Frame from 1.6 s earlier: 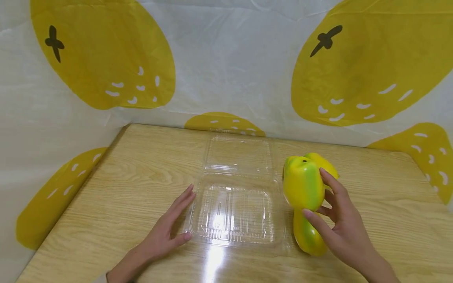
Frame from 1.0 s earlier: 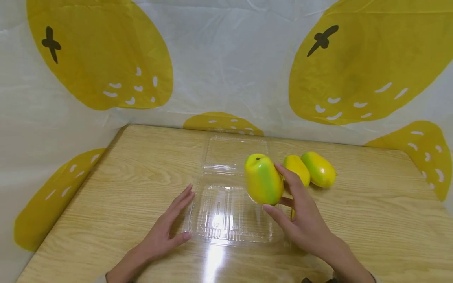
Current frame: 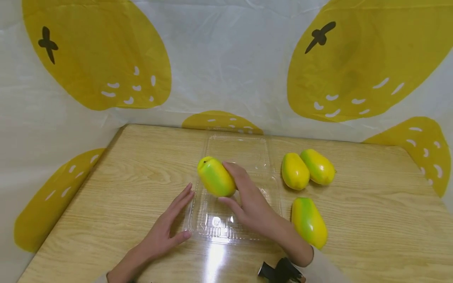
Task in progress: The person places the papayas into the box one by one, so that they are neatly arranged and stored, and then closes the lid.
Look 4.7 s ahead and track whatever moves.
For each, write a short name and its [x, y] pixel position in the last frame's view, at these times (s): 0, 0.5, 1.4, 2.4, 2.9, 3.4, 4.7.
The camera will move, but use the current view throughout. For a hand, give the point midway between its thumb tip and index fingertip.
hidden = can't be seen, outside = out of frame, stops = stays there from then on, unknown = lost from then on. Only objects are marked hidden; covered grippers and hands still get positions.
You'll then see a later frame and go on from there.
yellow-green papaya: [217, 177] [215, 183] [212, 186] [213, 186] [212, 186] [212, 185] [213, 189]

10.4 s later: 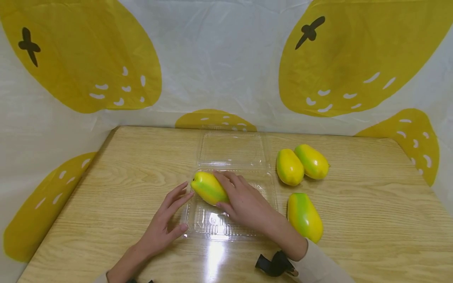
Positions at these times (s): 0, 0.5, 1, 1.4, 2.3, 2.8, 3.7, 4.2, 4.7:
right hand: [219, 189] [224, 189] [259, 185] [293, 187] [311, 211] [310, 212] [313, 211] [314, 212] [318, 209]

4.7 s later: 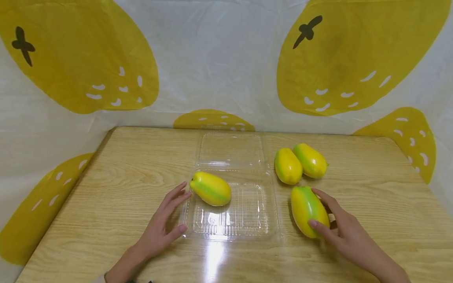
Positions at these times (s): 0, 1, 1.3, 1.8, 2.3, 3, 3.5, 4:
yellow-green papaya: [309, 211] [298, 188] [289, 179] [273, 172] [261, 173] [251, 180] [248, 184] [248, 184]
right hand: [317, 207] [310, 189] [299, 184] [281, 178] [269, 179] [257, 185] [252, 189] [253, 189]

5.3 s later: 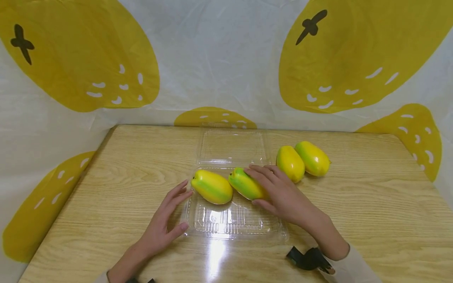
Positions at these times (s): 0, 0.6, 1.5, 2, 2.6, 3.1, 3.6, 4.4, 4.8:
right hand: [254, 187] [254, 187] [286, 172] [296, 165] [315, 157] [322, 156] [320, 160] [322, 162] [326, 161]

